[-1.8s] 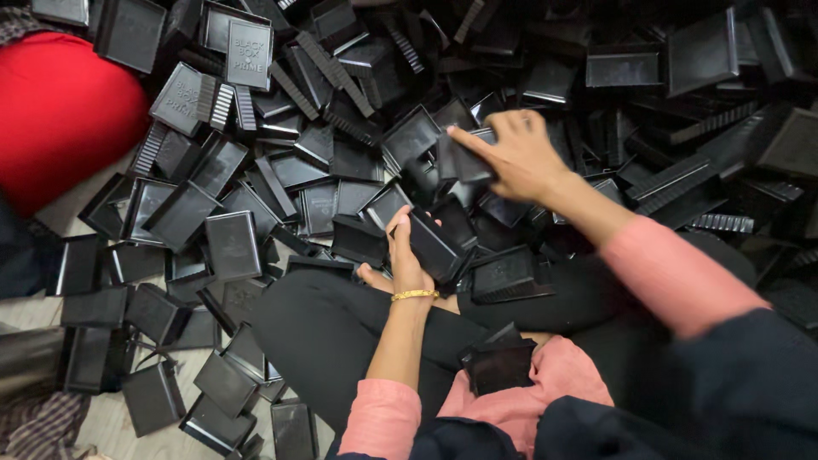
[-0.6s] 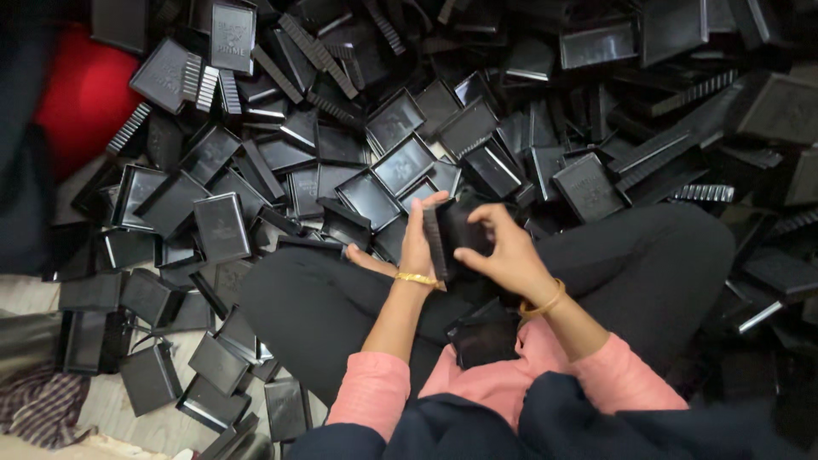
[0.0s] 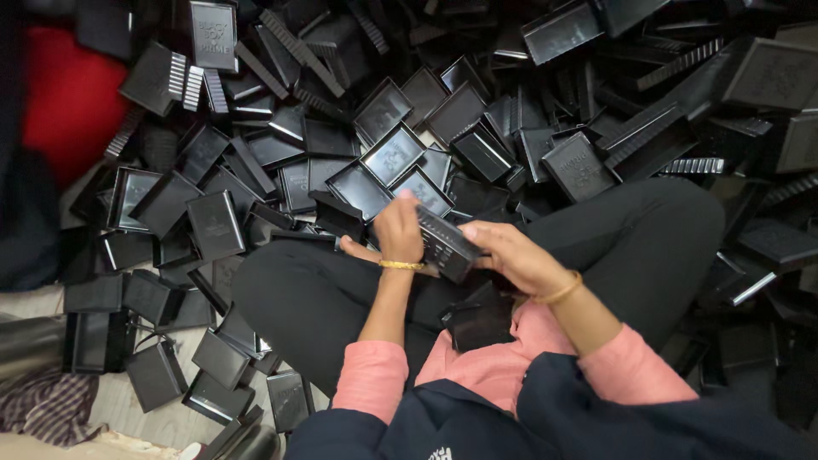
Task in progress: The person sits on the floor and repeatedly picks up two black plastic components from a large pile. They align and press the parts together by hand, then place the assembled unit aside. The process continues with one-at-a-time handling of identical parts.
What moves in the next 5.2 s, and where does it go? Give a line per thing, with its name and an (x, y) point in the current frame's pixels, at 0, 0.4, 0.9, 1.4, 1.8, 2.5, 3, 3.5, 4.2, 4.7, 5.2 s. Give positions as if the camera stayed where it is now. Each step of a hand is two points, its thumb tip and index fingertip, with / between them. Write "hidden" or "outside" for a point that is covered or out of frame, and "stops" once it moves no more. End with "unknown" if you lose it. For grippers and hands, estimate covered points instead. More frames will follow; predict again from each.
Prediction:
black plastic tray half: (445, 238) (449, 218) hidden hidden hidden hidden hidden hidden hidden hidden hidden
black ribbed plastic cover: (446, 249) (449, 230) hidden hidden hidden hidden hidden hidden hidden hidden hidden
black plastic tray half: (394, 155) (394, 155) (424, 170) (424, 204) (427, 210) (435, 210) hidden hidden hidden hidden hidden
black ribbed plastic cover: (483, 151) (483, 151) (483, 151) (444, 144) (451, 177) (434, 222) hidden hidden hidden hidden hidden
black plastic tray half: hidden hidden hidden (356, 185) (356, 185) (356, 185) (368, 169) (378, 157) (422, 206) (426, 208) hidden
left hand: (405, 193)/(418, 205) (383, 184)/(417, 196) (416, 166)/(407, 152) (392, 169)/(411, 162) (395, 172)/(426, 164) (387, 166)/(407, 179) (371, 156)/(371, 161) (396, 169)/(384, 171) (401, 187)/(440, 179) (412, 192)/(433, 173) (390, 67)/(378, 50)
right hand: (461, 238)/(446, 228) (472, 235)/(483, 208) (473, 125)/(471, 115) (466, 165)/(463, 144) (445, 212)/(465, 181) (469, 223)/(459, 208) (472, 169)/(481, 154) (440, 254)/(435, 225) (465, 210)/(465, 181) (453, 265)/(456, 194) (770, 71)/outside

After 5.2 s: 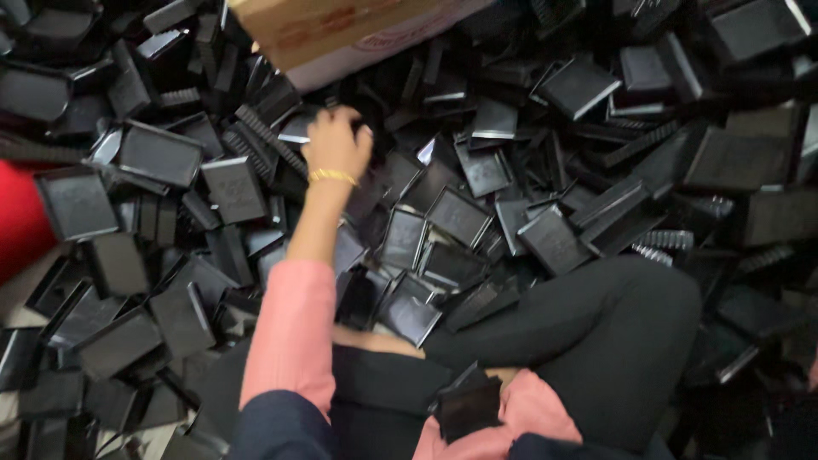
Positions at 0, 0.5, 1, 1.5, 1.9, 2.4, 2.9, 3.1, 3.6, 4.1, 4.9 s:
black plastic tray half: hidden hidden hidden hidden (599, 202) (532, 272) (514, 285) (458, 306) (457, 316) (469, 336) hidden
black ribbed plastic cover: hidden hidden hidden hidden (431, 256) (431, 256) (470, 347) (443, 334) (443, 348) (460, 358) hidden
left hand: (366, 132)/(354, 117) (517, 41)/(519, 2) (460, 180)/(472, 153) (406, 292)/(403, 246) (401, 328)/(416, 281) (441, 270)/(447, 227) (428, 306)/(429, 270) (415, 296)/(432, 260) (415, 300)/(427, 254) (439, 300)/(441, 290) (400, 218)/(406, 198)
right hand: (727, 129)/(783, 81) (627, 88)/(653, 53) (637, 104)/(657, 70) (535, 161)/(527, 133) (564, 241)/(610, 183) (514, 320)/(517, 281) (529, 316)/(495, 279) (460, 359)/(467, 279) (454, 357)/(475, 289) (477, 347)/(461, 318) (473, 133)/(482, 115)

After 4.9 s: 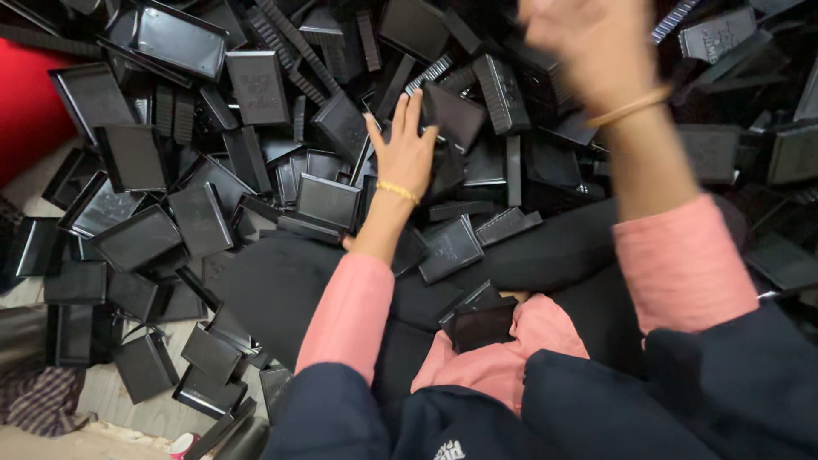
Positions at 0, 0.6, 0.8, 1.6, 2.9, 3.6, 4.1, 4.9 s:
black plastic tray half: hidden (412, 202) (424, 224) (454, 243) hidden hidden hidden hidden
black ribbed plastic cover: hidden hidden hidden hidden (485, 214) (446, 252) hidden hidden
black plastic tray half: hidden hidden hidden hidden (371, 225) (371, 225) (371, 225) (418, 225)
black ribbed plastic cover: hidden hidden hidden (480, 159) (480, 159) (480, 159) (480, 159) (500, 169)
left hand: (422, 142)/(430, 121) (416, 218)/(394, 168) (384, 196)/(403, 169) (431, 194)/(414, 216) (415, 198)/(447, 172) (392, 200)/(415, 216) (435, 197)/(425, 194) (374, 189)/(410, 167)
right hand: (513, 48)/(525, 29) (474, 254)/(483, 200) (464, 260)/(473, 206) (479, 251)/(472, 222) (474, 248)/(495, 209) (473, 276)/(479, 244) (511, 51)/(506, 41) (474, 206)/(507, 148)

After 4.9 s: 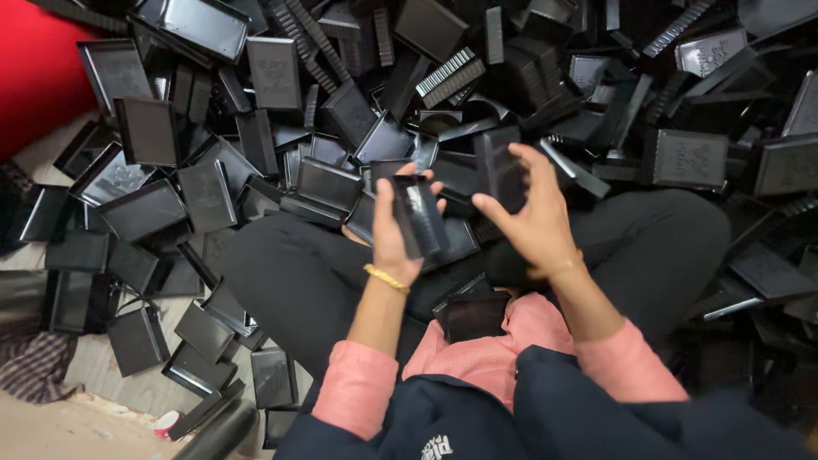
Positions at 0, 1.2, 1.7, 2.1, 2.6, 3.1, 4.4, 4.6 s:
black plastic tray half: (456, 240) (456, 240) (440, 226) (437, 224) (458, 212) (471, 229) hidden hidden
black ribbed plastic cover: hidden hidden hidden hidden (490, 187) (469, 224) hidden hidden
black embossed plastic cover: hidden hidden (567, 108) (556, 96) (567, 116) (567, 116) hidden hidden
black plastic tray half: hidden hidden hidden hidden hidden hidden (436, 182) (427, 203)
left hand: (377, 182)/(413, 164) (479, 268)/(478, 215) (408, 191)/(438, 181) (388, 187)/(424, 180) (410, 177)/(444, 157) (437, 187)/(462, 166) (421, 175)/(402, 148) (380, 168)/(424, 150)
right hand: (473, 204)/(509, 150) (515, 21)/outside (552, 140)/(565, 116) (514, 143)/(523, 104) (490, 226)/(501, 175) (474, 249)/(475, 202) (531, 131)/(536, 112) (512, 193)/(519, 190)

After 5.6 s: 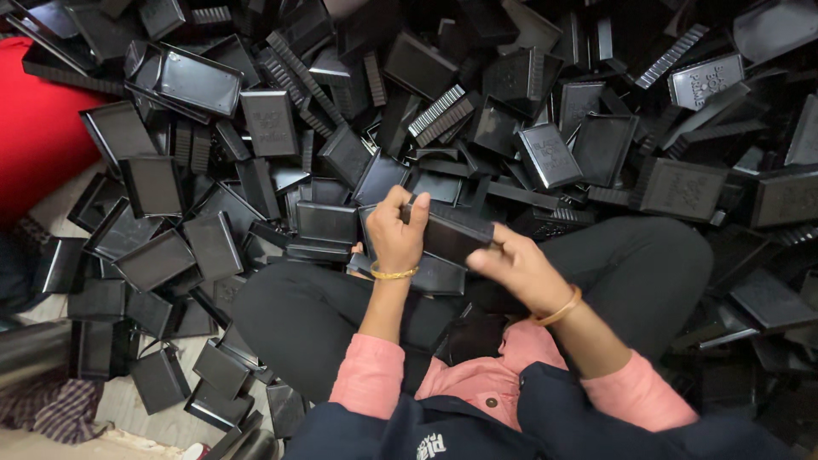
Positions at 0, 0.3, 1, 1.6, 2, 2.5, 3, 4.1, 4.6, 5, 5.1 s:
black plastic tray half: (381, 180) (381, 180) (394, 198) (432, 217) (448, 236) (435, 220) hidden hidden hidden hidden hidden
black ribbed plastic cover: hidden hidden (532, 150) (448, 209) (452, 222) (437, 206) hidden hidden hidden hidden hidden
black embossed plastic cover: hidden hidden hidden (353, 158) (353, 158) (353, 158) (381, 150) (450, 233) (445, 248) hidden hidden
black plastic tray half: hidden hidden hidden hidden hidden hidden hidden (465, 225) (448, 236) hidden hidden
black embossed plastic cover: (550, 156) (550, 156) (550, 156) (550, 156) (550, 156) (550, 156) (531, 151) stops
left hand: (426, 193)/(409, 212) (400, 191)/(404, 211) (385, 190)/(380, 159) (396, 183)/(429, 161) (413, 183)/(417, 197) (378, 179)/(391, 192) (360, 158)/(351, 133) (415, 195)/(453, 183) (389, 195)/(416, 218) (456, 218)/(450, 220) (466, 231)/(461, 229)
right hand: (479, 249)/(462, 231) (454, 242)/(488, 232) (525, 159)/(550, 121) (453, 254)/(463, 209) (484, 234)/(467, 223) (465, 213)/(474, 189) (529, 143)/(539, 139) (465, 267)/(474, 226) (471, 272)/(484, 248) outside/(531, 1) (492, 37)/(488, 32)

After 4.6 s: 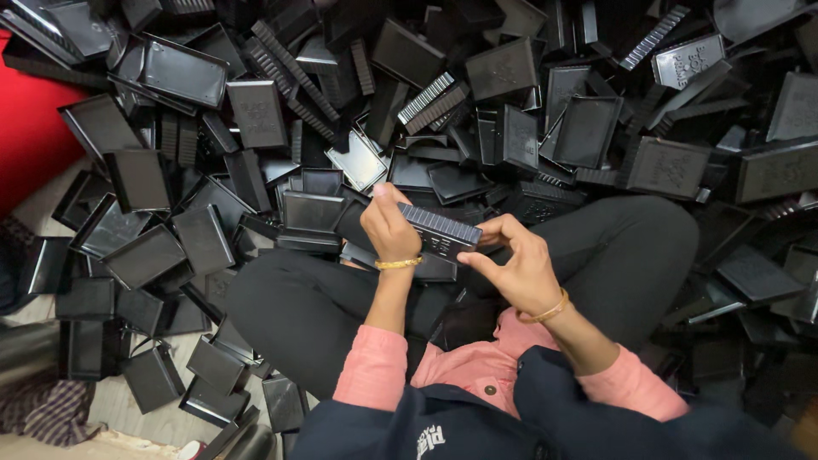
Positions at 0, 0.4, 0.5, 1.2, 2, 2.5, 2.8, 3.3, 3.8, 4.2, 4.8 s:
black ribbed plastic cover: hidden hidden hidden (401, 227) (430, 253) (442, 252) (426, 244) hidden hidden hidden hidden
black plastic tray half: hidden hidden hidden (470, 168) (443, 241) (449, 247) (428, 232) hidden hidden hidden hidden
black plastic tray half: hidden hidden hidden hidden (362, 223) (362, 223) (362, 223) (362, 223) (379, 222) (357, 235) (430, 237)
black ribbed plastic cover: hidden hidden hidden (416, 182) (416, 182) (416, 182) (416, 182) (416, 182) (416, 182) (463, 170) (450, 218)
left hand: (381, 185)/(408, 208) (448, 208)/(442, 210) (458, 221)/(453, 219) (376, 222)/(368, 196) (392, 207)/(414, 185) (400, 199)/(426, 207) (376, 197)/(393, 213) (425, 226)/(417, 234) (383, 219)/(359, 199) (311, 212)/(345, 186) (397, 200)/(427, 185)
right hand: (465, 260)/(477, 235) outside (478, 20)/(475, 16) (473, 175)/(464, 156) (449, 258)/(444, 215) (455, 254)/(441, 231) (447, 268)/(455, 237) (511, 27)/(503, 39) (423, 217)/(419, 187) (469, 189)/(468, 157) (452, 241)/(469, 189)

